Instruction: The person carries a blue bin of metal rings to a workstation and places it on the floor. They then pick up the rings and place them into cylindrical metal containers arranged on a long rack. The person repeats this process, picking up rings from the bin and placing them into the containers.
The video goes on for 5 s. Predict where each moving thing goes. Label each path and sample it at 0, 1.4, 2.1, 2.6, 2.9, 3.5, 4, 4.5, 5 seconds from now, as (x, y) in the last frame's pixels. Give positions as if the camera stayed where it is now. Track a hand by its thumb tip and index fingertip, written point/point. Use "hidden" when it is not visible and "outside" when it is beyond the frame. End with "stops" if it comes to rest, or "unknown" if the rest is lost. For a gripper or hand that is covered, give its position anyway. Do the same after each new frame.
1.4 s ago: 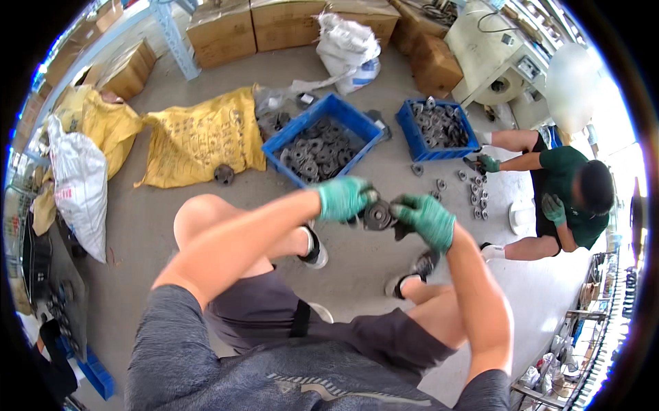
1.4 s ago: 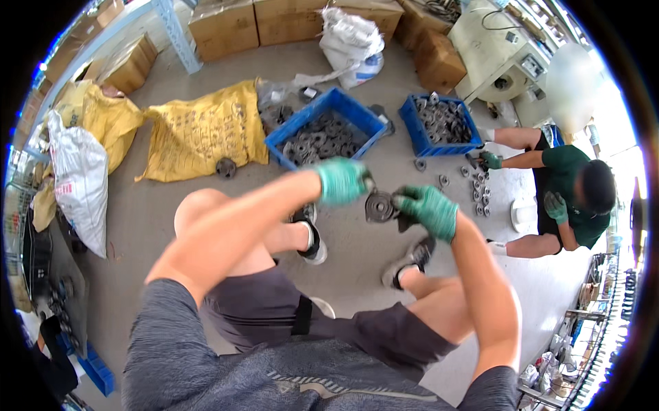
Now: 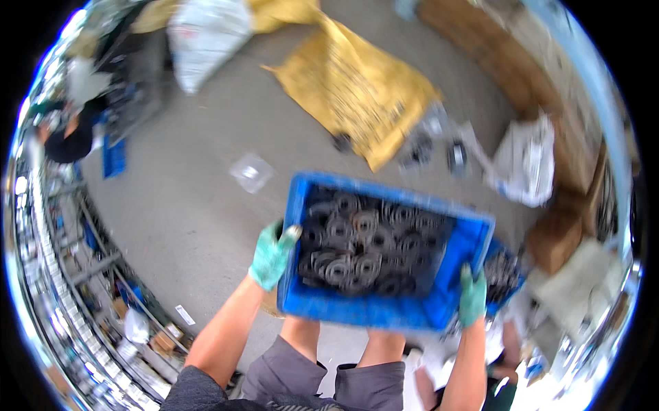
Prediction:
blue plastic bin of metal rings: (381, 254) (57, 274) (37, 215) (33, 170) (35, 142) (42, 99) (53, 73) hidden (64, 51)
left hand: (300, 228)/(304, 225) (83, 345)/(85, 333) (41, 258)/(44, 251) (33, 196)/(36, 191) (34, 166)/(36, 160) (41, 113)/(43, 109) (50, 88)/(52, 85) (56, 69)/(58, 67) (59, 64)/(61, 61)
right hand: (465, 265)/(466, 257) (22, 236)/(28, 235) (23, 189)/(27, 186) (27, 150)/(30, 145) (31, 125)/(35, 121) unknown

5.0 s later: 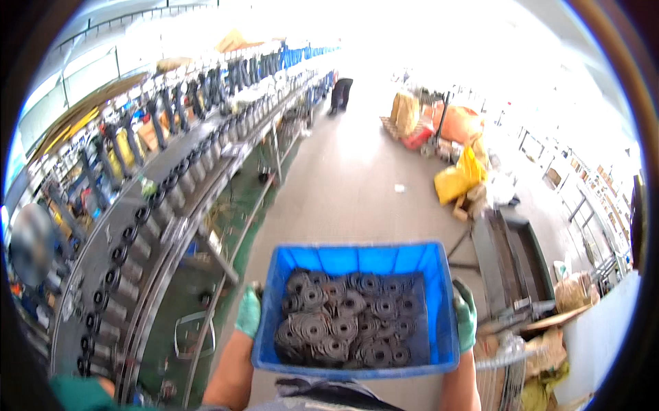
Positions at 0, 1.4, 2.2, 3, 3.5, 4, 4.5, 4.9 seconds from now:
blue plastic bin of metal rings: (356, 309) (372, 98) (373, 81) (369, 73) (365, 70) (365, 67) stops
left hand: (253, 282)/(274, 289) (344, 91)/(349, 95) (354, 78)/(358, 80) (354, 72)/(357, 73) (352, 68)/(355, 70) stops
right hand: (457, 297)/(453, 281) (396, 91)/(397, 93) (389, 78)/(390, 80) (382, 69)/(382, 71) (376, 66)/(376, 67) (374, 64)/(375, 65) stops

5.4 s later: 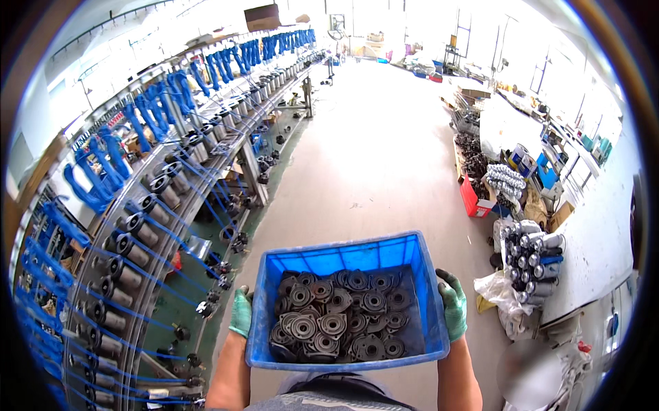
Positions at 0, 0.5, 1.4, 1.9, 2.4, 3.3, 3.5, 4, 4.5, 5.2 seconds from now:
blue plastic bin of metal rings: (347, 303) (367, 151) (347, 90) (336, 104) (330, 140) (329, 134) stops
black motor with blue cord: hidden hidden hidden hidden hidden hidden hidden (322, 82) (322, 82) (323, 68)
left hand: (246, 283)/(269, 290) (307, 145)/(320, 153) (315, 101)/(322, 103) (315, 113)/(321, 117) (317, 152)/(322, 156) (316, 110)/(319, 116) (316, 98)/(318, 103) (320, 77)/(318, 80) (316, 66)/(314, 65) (327, 52)/(327, 53)
right hand: (443, 282)/(438, 271) (422, 138)/(420, 139) (367, 79)/(367, 83) (346, 96)/(347, 98) (331, 132)/(332, 134) (379, 96)/(381, 98) (381, 89)/(382, 91) (371, 80)/(372, 82) (335, 59)/(334, 59) (327, 60)/(323, 59)

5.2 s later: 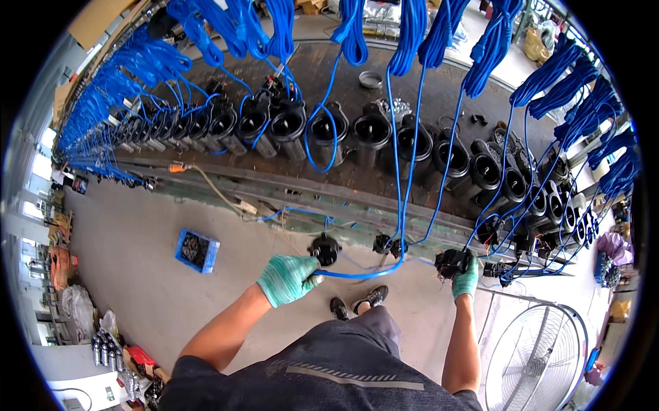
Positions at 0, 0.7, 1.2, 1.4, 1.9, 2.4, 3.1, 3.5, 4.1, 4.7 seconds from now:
black motor with blue cord: (324, 250) (341, 255) (391, 244) (391, 244) hidden hidden hidden hidden hidden hidden
black motor with blue cord: (490, 229) (490, 229) (491, 256) (473, 280) (497, 287) (489, 297) (564, 271) (603, 273) (554, 285) (534, 296)
left hand: (323, 276)/(313, 270) (338, 248)/(337, 245) (341, 282)/(340, 280) (367, 293)/(365, 292) (455, 236)/(449, 226) (460, 239)/(453, 225) (455, 244)/(452, 232) (498, 280)/(508, 256) (533, 297)/(528, 302) (526, 254)/(519, 261)
right hand: (454, 269)/(462, 250) (462, 247)/(474, 235) (464, 264)/(473, 244) (454, 285)/(454, 269) (480, 296)/(474, 288) (476, 310)/(475, 300) (542, 281)/(539, 275) (577, 320)/(579, 311) (547, 257)/(553, 255) (538, 272)/(540, 261)

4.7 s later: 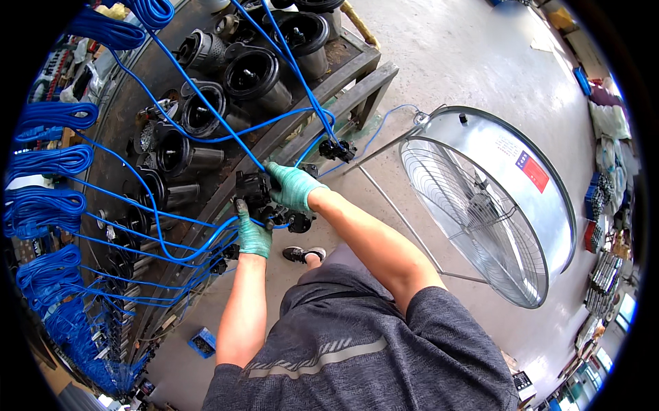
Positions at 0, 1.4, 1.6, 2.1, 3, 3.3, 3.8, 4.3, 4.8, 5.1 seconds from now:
bunch of black motors with blue cords: hidden (314, 147) (313, 153) (273, 194) (301, 245) (228, 275) hidden (48, 132) (117, 128) (107, 157)
left hand: (237, 198)/(259, 193) (265, 243)/(259, 237) (272, 223)/(267, 218) (235, 199)/(242, 199) (313, 267)/(319, 256) (206, 360)/(217, 347) unknown
right hand: (273, 190)/(268, 170) (318, 109)/(317, 105) (318, 127)/(314, 121) (282, 169)/(265, 165) (304, 261)/(298, 250) (274, 282)/(258, 277) unknown

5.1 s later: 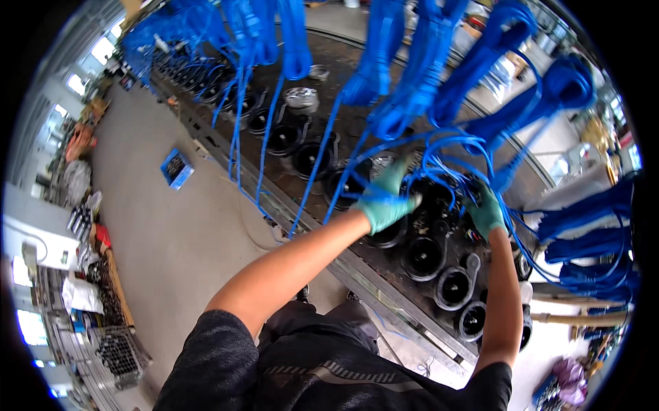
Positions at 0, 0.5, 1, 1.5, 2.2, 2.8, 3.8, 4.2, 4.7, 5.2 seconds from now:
bunch of black motors with blue cords: (443, 200) (388, 199) (443, 197) (433, 196) (433, 196) (433, 196) hidden hidden hidden hidden
bunch of black motors with blue cords: hidden (288, 227) (288, 227) (285, 227) (293, 234) (250, 277) (258, 69) (347, 66) (379, 151) (365, 156)
left hand: (419, 200)/(409, 157) (425, 183)/(418, 171) (281, 167)/(288, 151) (254, 165)/(249, 154) (271, 196)/(271, 201) (201, 240)/(222, 240) (67, 65)/(85, 68) (227, 1)/(238, 7) (340, 70)/(343, 72) (325, 97)/(324, 82)
right hand: (465, 199)/(471, 185) (449, 182)/(441, 177) (486, 156)/(487, 155) (456, 169)/(453, 167) (302, 231)/(309, 216) (218, 259)/(222, 251) (180, 46)/(192, 35) (291, 15)/(307, 14) (354, 91)/(362, 87) (362, 118)/(365, 99)

